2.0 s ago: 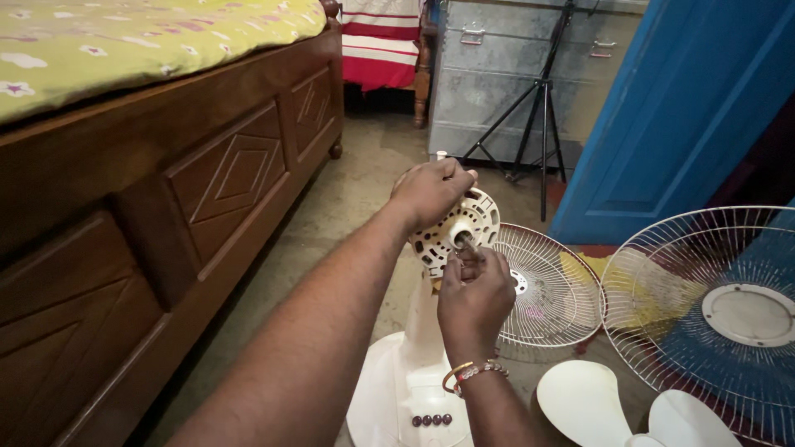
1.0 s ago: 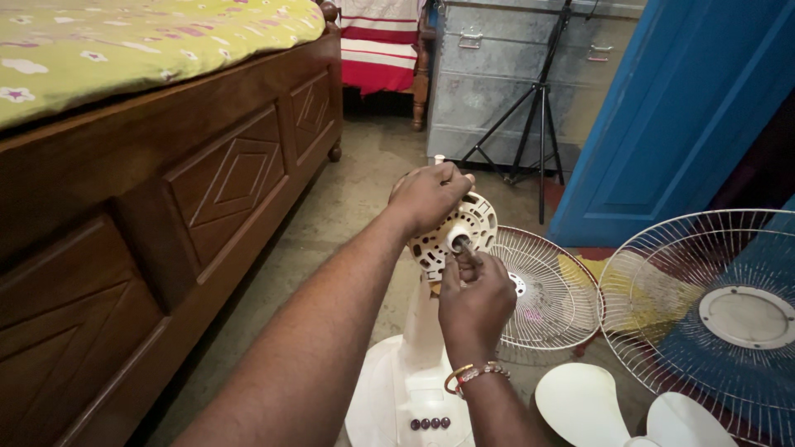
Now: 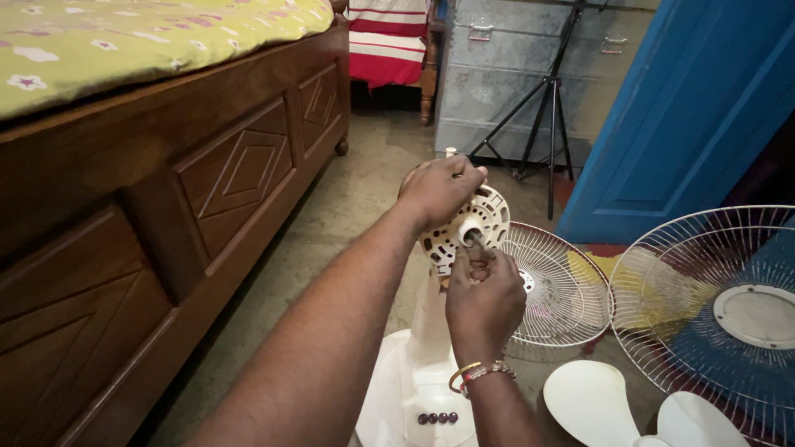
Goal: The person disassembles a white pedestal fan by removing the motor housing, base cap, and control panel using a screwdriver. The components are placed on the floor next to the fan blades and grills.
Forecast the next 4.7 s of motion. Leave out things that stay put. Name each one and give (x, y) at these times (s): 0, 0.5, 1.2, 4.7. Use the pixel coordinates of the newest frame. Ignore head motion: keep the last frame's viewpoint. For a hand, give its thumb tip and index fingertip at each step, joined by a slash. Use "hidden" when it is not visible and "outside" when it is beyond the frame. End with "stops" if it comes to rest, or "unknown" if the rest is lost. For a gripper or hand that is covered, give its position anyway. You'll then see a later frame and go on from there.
left hand: (483, 171)/(469, 186) (484, 174)/(467, 189) (495, 174)/(483, 183) (413, 283)/(405, 251)
right hand: (459, 254)/(475, 257) (460, 256)/(473, 258) outside/(324, 446) (495, 382)/(494, 379)

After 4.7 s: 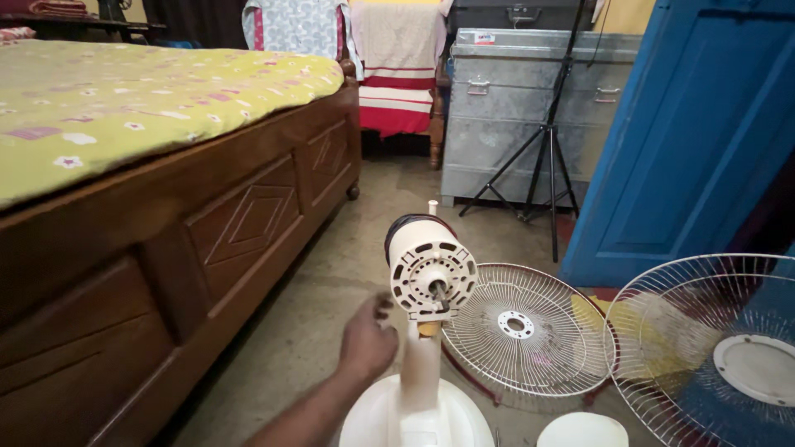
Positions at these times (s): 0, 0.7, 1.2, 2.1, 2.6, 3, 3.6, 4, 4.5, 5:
white fan body with motor and base: (421, 354) (421, 362) (410, 353) (407, 359) (402, 364) (402, 368) (397, 359) (400, 369) (400, 384) (399, 384)
left hand: (393, 325)/(387, 294) (447, 331)/(426, 308) (436, 320)/(417, 294) (389, 308)/(381, 302) (381, 319)/(379, 317) (376, 323)/(377, 326) (366, 327)/(370, 333) (411, 311)/(417, 336) (438, 328)/(427, 333) (432, 332)/(428, 333)
right hand: (478, 426)/(480, 423) (496, 434)/(490, 432) (505, 432)/(492, 431) (471, 441)/(480, 411) (419, 418)/(449, 384) (398, 411)/(445, 378) (403, 415)/(437, 364) (431, 418)/(440, 388) (417, 421)/(427, 426) (415, 403)/(435, 400)

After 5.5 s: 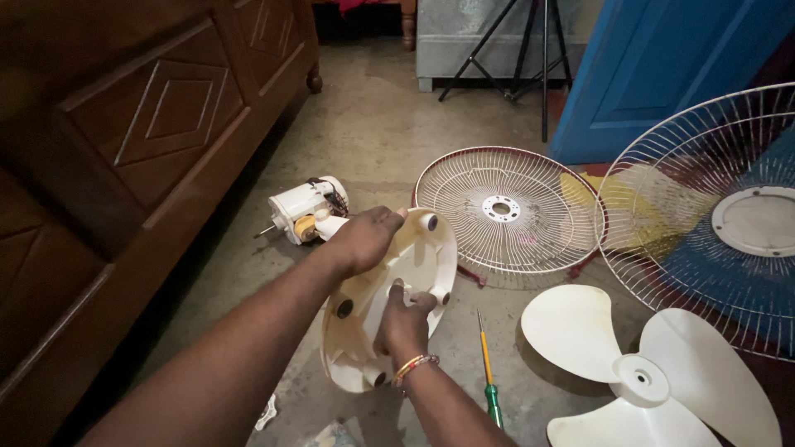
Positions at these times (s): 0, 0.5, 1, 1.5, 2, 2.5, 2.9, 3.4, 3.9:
right hand: (394, 281)/(416, 293) (392, 284)/(415, 284) (390, 310)/(403, 281) (395, 313)/(414, 287) (382, 301)/(404, 295) (389, 315)/(413, 283) (385, 292)/(408, 291) (394, 313)/(397, 286) (388, 284)/(407, 285)

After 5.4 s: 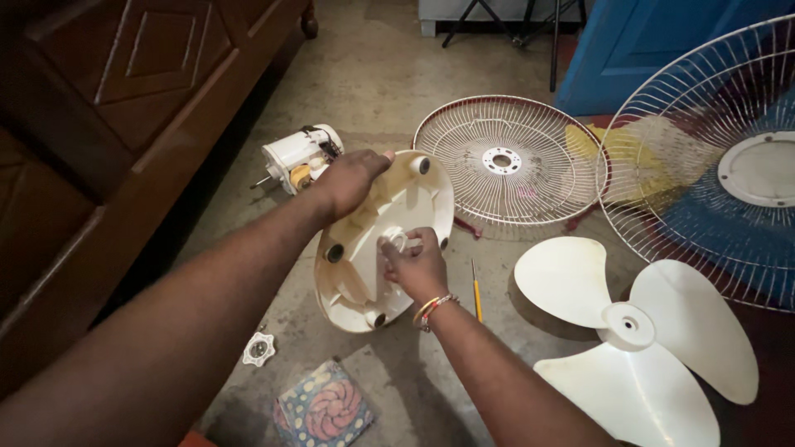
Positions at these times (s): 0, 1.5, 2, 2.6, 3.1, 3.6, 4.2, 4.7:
right hand: (380, 243)/(405, 237) (383, 247)/(404, 235) (390, 245)/(414, 232) (390, 260)/(392, 236) (390, 235)/(408, 236) (392, 260)/(393, 236) (384, 243)/(406, 233) (385, 249)/(405, 234)

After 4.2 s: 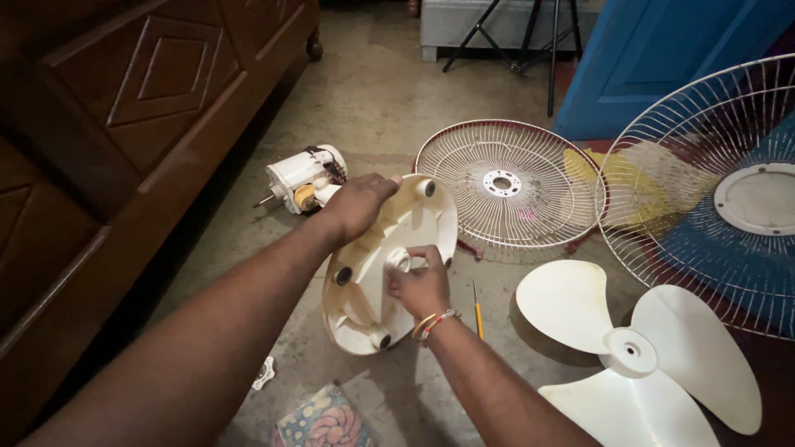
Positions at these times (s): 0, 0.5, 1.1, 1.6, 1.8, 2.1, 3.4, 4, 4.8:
right hand: (386, 263)/(407, 253) (386, 270)/(406, 254) (394, 255)/(409, 265) (400, 271)/(400, 252) (406, 276)/(420, 258) (419, 259)/(418, 246) (392, 259)/(405, 265) (391, 267)/(416, 258) (401, 258)/(418, 252)

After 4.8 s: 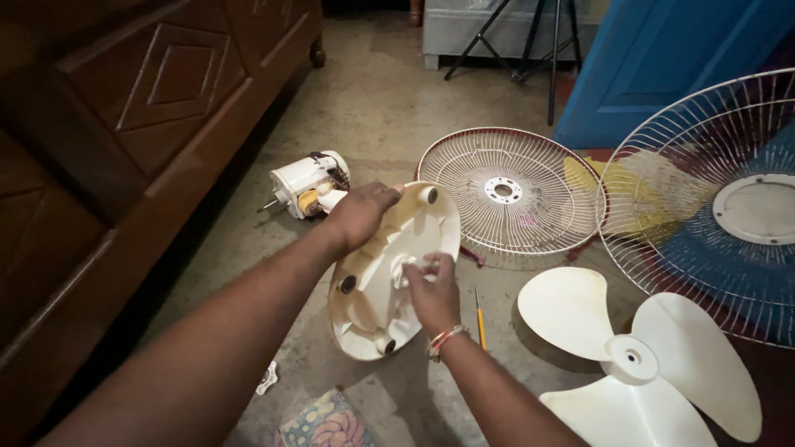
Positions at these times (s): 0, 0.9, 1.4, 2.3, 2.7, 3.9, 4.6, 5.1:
white fan body with motor and base: (369, 243) (369, 242) (369, 242) (355, 233) (350, 231) (348, 242) (350, 236) (353, 233)
white plastic star-shaped locking nut: (404, 269) (404, 269) (405, 270) (388, 259) (386, 285) (289, 388) stops
left hand: (395, 199)/(401, 198) (397, 190)/(398, 197) (394, 197)/(400, 193) (386, 188)/(380, 181) (381, 181)/(374, 179) (383, 184)/(377, 182) (379, 189)/(369, 186) (377, 186)/(354, 200)
right hand: (405, 264)/(421, 258) (389, 281)/(416, 261) (395, 283)/(411, 252) (376, 273)/(395, 247) (363, 291)/(378, 257) (282, 412)/(291, 370) (395, 295)/(409, 278) (365, 237)/(406, 254)

